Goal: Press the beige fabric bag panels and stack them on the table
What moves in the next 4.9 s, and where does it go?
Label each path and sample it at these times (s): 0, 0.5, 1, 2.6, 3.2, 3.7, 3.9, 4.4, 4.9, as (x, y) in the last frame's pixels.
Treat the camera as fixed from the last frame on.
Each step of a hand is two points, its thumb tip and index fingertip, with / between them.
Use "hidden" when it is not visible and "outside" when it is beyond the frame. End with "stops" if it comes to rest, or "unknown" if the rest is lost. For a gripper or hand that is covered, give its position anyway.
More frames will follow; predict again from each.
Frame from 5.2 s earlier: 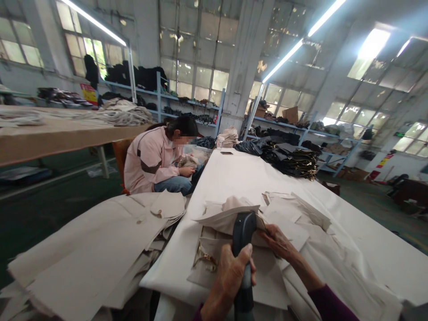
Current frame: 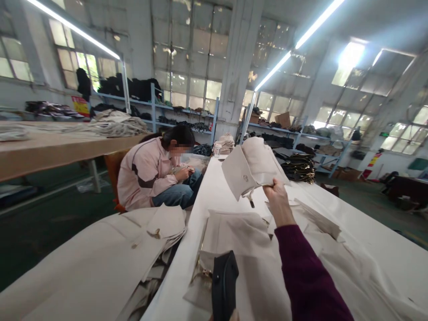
beige fabric bag panel: (253, 168) (202, 179) stops
beige fabric bag panel: (242, 254) (238, 263) (242, 261) (241, 265) (242, 264) (242, 259) (242, 258) (241, 256) (247, 254)
right hand: (263, 169)/(258, 168) (241, 273)/(238, 262) (240, 262)/(243, 269) (252, 281)/(246, 279) (249, 283)/(246, 284) (251, 283)/(246, 284) (239, 267)/(238, 266) (231, 260)/(232, 263) (237, 250)/(238, 261)

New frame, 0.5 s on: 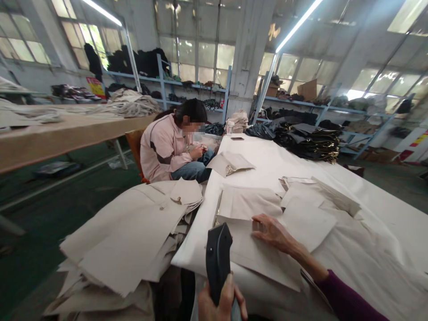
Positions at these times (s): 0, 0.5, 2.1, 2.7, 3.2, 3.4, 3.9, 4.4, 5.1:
black handheld tool: hidden (225, 265) (241, 307) (220, 278) (235, 284) (235, 275) (221, 284) (236, 274) (221, 277)
beige fabric bag panel: (251, 228) (264, 230) (261, 239) (266, 237) (261, 233) (264, 234) (266, 232) (279, 232) (279, 232)
right hand: (254, 236)/(251, 227) (253, 228)/(256, 233) (263, 242)/(258, 241) (260, 244)/(258, 245) (262, 245)/(257, 245) (251, 231)/(250, 230) (244, 226)/(246, 228) (251, 217)/(251, 226) (251, 214)/(251, 222)

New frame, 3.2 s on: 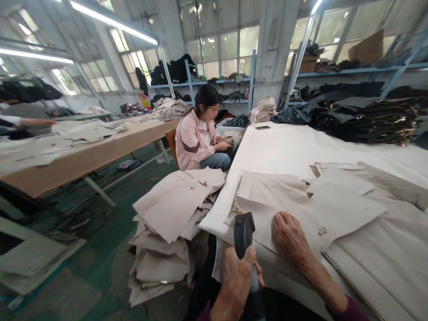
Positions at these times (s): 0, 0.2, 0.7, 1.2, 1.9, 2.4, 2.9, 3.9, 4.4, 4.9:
black handheld tool: (245, 243) (246, 238) (232, 239) (247, 236) (232, 233) (221, 241) (213, 235) (246, 247) (231, 248) (216, 249)
beige fabric bag panel: (273, 207) (274, 206) (273, 205) (278, 202) (278, 205) (277, 203) (273, 200) (271, 205) (276, 192) (277, 201)
left hand: (256, 241)/(261, 269) (254, 229)/(257, 252) (240, 237)/(244, 261) (260, 231)/(254, 247) (241, 230)/(241, 252) (232, 240)/(231, 268) (224, 239)/(221, 260) (263, 261)/(258, 281) unknown
right hand: (280, 224)/(275, 223) (269, 210)/(268, 210) (262, 205)/(263, 207) (267, 196)/(268, 205) (268, 194)/(269, 202) (243, 208)/(235, 206) (228, 192)/(231, 193) (311, 217)/(309, 212) (272, 194)/(270, 193) (281, 233)/(261, 219)

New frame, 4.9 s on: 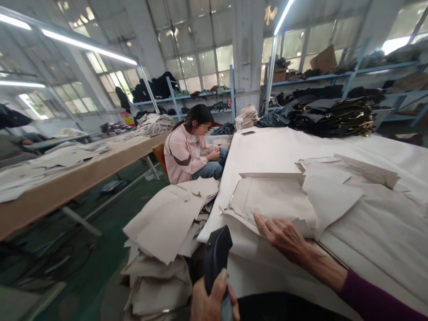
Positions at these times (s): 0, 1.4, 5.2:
black handheld tool: (217, 260) (234, 240) (254, 217)
beige fabric bag panel: (269, 202) (276, 214) (262, 223)
left hand: (231, 268)/(231, 288) (243, 237)/(249, 261) (274, 221)/(272, 243)
right hand: (277, 231)/(257, 221) (275, 253)/(259, 248) (279, 195)/(281, 198)

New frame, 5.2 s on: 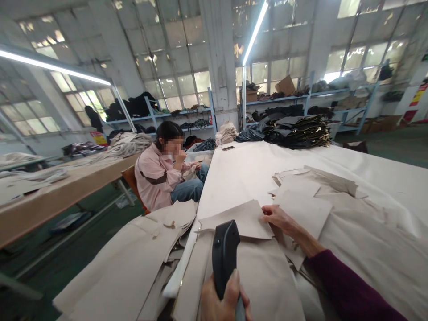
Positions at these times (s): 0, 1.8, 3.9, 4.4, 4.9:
black handheld tool: (225, 259) outside hidden (209, 260) (212, 254)
beige fabric bag panel: (242, 254) (252, 237) (260, 233) (261, 238) (265, 238)
left hand: (246, 261)/(247, 291) outside unknown
right hand: (257, 217)/(259, 220) (262, 270)/(252, 266) (221, 211)/(222, 218) (221, 214)/(222, 219) (219, 218)/(222, 221)

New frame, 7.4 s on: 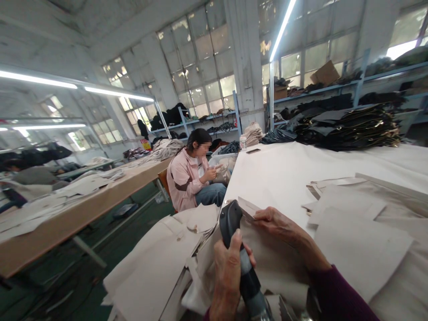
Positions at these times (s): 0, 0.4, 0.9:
black handheld tool: (231, 234) (238, 240) (218, 248)
beige fabric bag panel: (257, 255) (258, 256) (253, 235)
left hand: (240, 228)/(250, 249) (245, 233)/(255, 257) (230, 248)/(237, 270)

